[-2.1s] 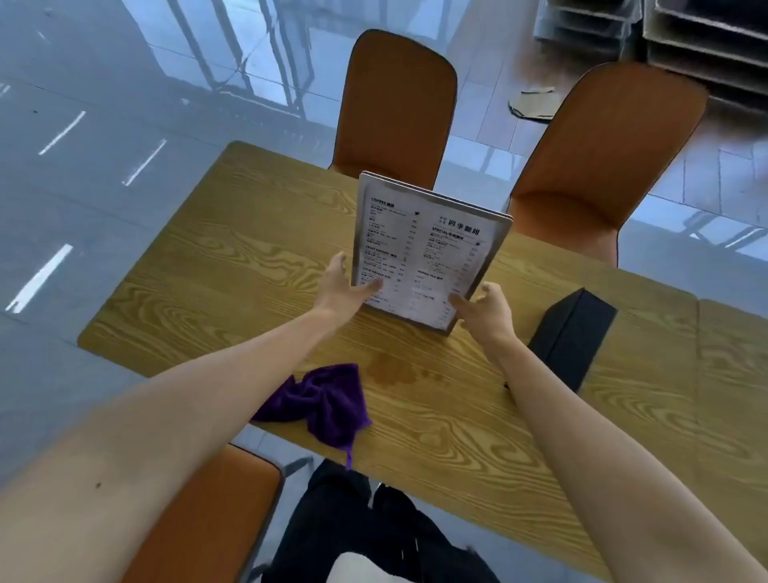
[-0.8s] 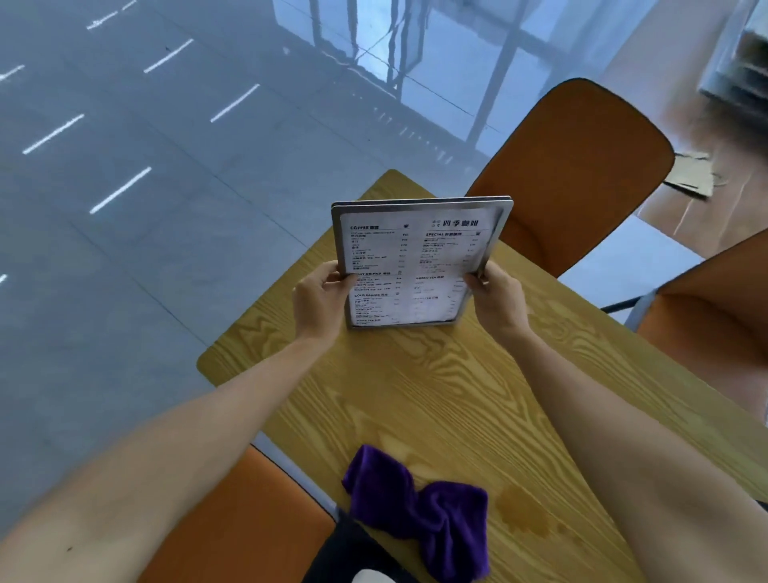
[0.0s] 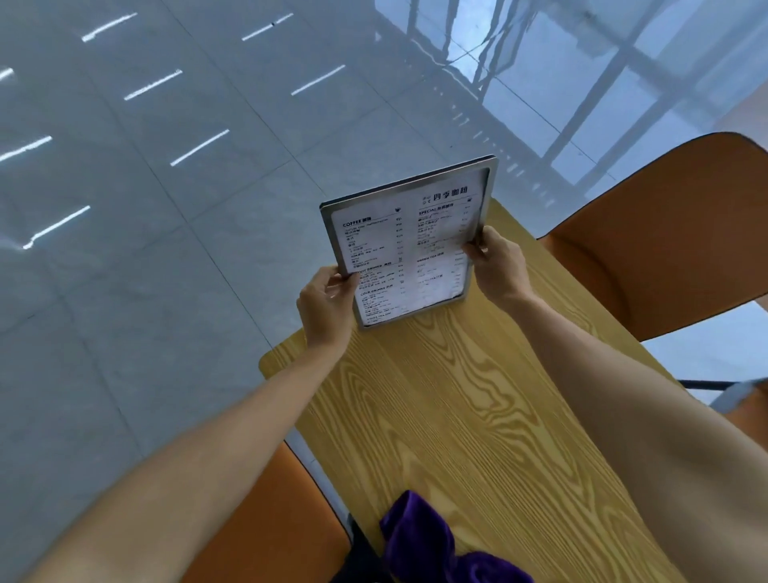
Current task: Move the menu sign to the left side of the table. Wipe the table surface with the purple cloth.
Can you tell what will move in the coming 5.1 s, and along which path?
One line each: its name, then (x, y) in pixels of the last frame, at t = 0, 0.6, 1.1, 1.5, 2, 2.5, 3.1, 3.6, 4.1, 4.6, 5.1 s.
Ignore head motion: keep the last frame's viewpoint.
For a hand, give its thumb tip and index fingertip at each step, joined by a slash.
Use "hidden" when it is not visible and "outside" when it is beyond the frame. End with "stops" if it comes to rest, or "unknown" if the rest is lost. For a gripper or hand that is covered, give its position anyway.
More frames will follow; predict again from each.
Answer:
silver-framed menu sign: (409, 245) (402, 234) (395, 229) stops
purple cloth: (442, 555) (442, 555) (442, 555) (442, 555) (442, 555) (442, 555) (444, 553) outside outside outside outside
left hand: (356, 273)/(349, 268) (357, 274)/(347, 276) (386, 300)/(357, 295) (464, 356)/(432, 314) (582, 499)/(550, 425) outside/(493, 532) (430, 581)/(451, 522) outside outside outside outside
right hand: (471, 244)/(471, 244) (464, 225)/(458, 226) (456, 274)/(472, 240) (498, 349)/(515, 309) (605, 501)/(630, 445) outside/(553, 559) outside outside outside outside outside

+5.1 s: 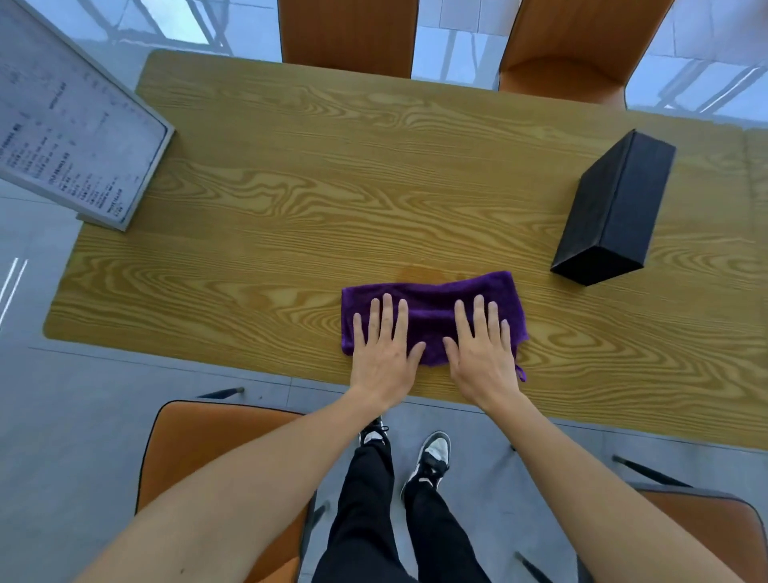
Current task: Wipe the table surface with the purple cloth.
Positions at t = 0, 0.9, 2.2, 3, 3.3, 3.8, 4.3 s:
purple cloth: (431, 319) (410, 236) (405, 282) (450, 265) (445, 307) (374, 314) (357, 256)
left hand: (420, 344)/(397, 306) (397, 250)/(392, 211) (394, 293)/(383, 254) (436, 277)/(443, 244) (429, 326)/(434, 290) (360, 339)/(346, 306) (340, 261)/(318, 227)
right hand: (447, 342)/(463, 310) (413, 250)/(419, 215) (413, 295)/(421, 260) (451, 282)/(471, 252) (447, 331)/(462, 306) (381, 343)/(382, 311) (360, 256)/(365, 222)

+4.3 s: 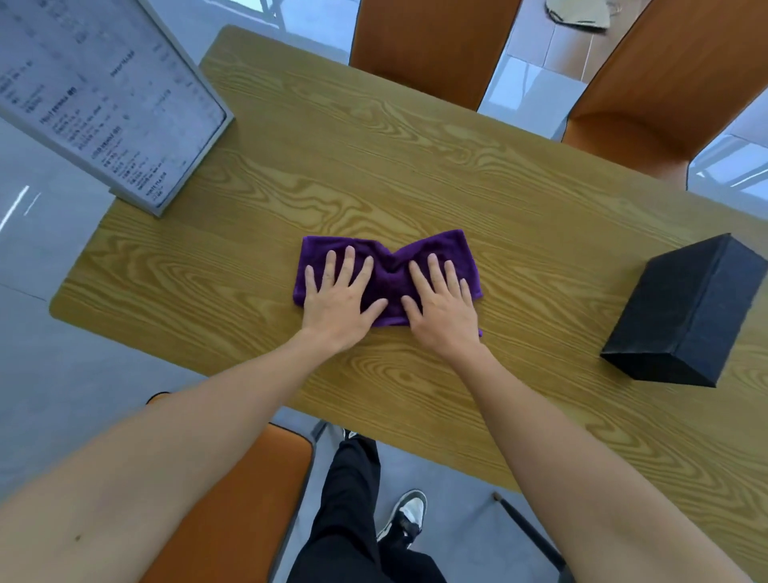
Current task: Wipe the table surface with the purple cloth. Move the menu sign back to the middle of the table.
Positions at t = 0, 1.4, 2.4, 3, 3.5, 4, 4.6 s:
silver-framed menu sign: (106, 94) (106, 94) (106, 94) (106, 94) (132, 91) (141, 93) (323, 80)
purple cloth: (390, 281) (424, 358) (413, 362) stops
left hand: (383, 297)/(367, 255) (404, 394)/(396, 339) (306, 161)/(272, 137) (54, 93)/outside (59, 107)/(61, 130) (77, 120)/(74, 133) (252, 105)/(242, 95)
right hand: (406, 296)/(417, 260) (440, 407)/(457, 370) (355, 186)/(361, 143) (146, 40)/outside (154, 35)/(170, 6) (175, 42)/(166, 43) (383, 50)/(386, 70)

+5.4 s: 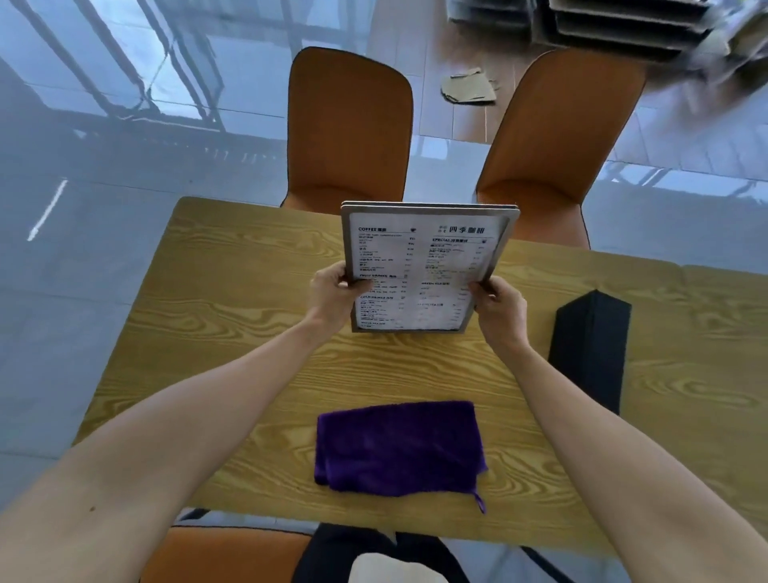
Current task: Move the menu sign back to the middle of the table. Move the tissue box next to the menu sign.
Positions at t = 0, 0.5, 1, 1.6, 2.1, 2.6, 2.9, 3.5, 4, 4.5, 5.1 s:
black tissue box: (592, 350) (592, 350) (592, 350) (592, 350) (592, 350) (592, 350) (599, 353) (585, 343) (584, 356) (565, 352) (560, 349)
left hand: (369, 285)/(369, 268) (380, 291)/(382, 272) (380, 291)/(380, 276) (393, 318)/(357, 319) (495, 338)/(497, 338) (619, 398)/(559, 352) (630, 422)/(556, 353) (598, 403)/(547, 355) (554, 330)/(535, 330) (519, 324)/(513, 327) (509, 340)/(504, 338)
right hand: (476, 287)/(468, 285) (484, 303)/(476, 305) (483, 300)/(477, 303) (481, 301)/(492, 295) (574, 319)/(590, 302) (626, 323)/(629, 303) (616, 309)/(620, 289) (614, 304)/(610, 303) (635, 309)/(627, 329) (624, 328)/(610, 349) (611, 350)/(604, 344)

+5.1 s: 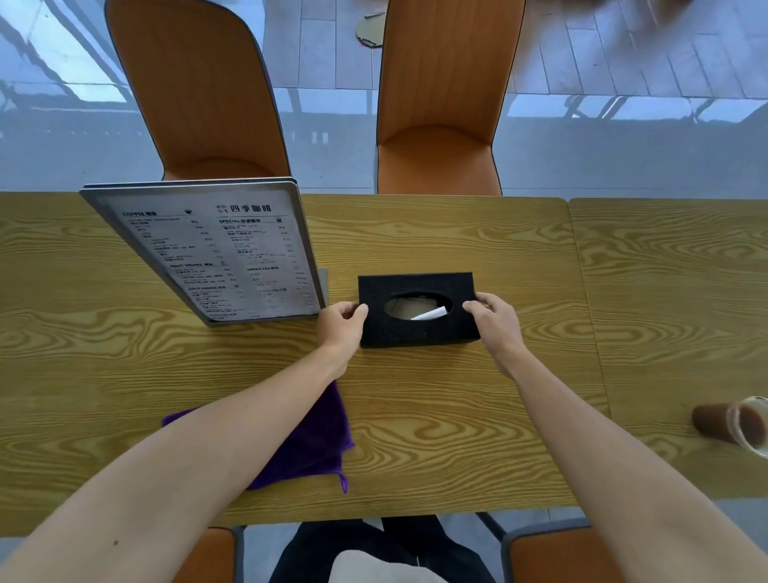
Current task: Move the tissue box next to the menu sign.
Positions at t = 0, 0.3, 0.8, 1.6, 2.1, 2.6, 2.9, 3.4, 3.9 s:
left hand: (363, 307)/(362, 305) (366, 310)/(358, 295) (364, 315)/(359, 301) (330, 307)/(328, 300) (202, 319)/(177, 288) (194, 306)/(175, 269) (195, 310)/(176, 270) (297, 356)/(297, 323) (357, 375)/(358, 327)
right hand: (466, 302)/(467, 296) (469, 309)/(467, 301) (468, 314)/(458, 306) (438, 296)/(465, 273) (309, 296)/(320, 268) (311, 292)/(316, 280) (308, 300)/(317, 285) (417, 331)/(436, 309) (456, 363)/(481, 333)

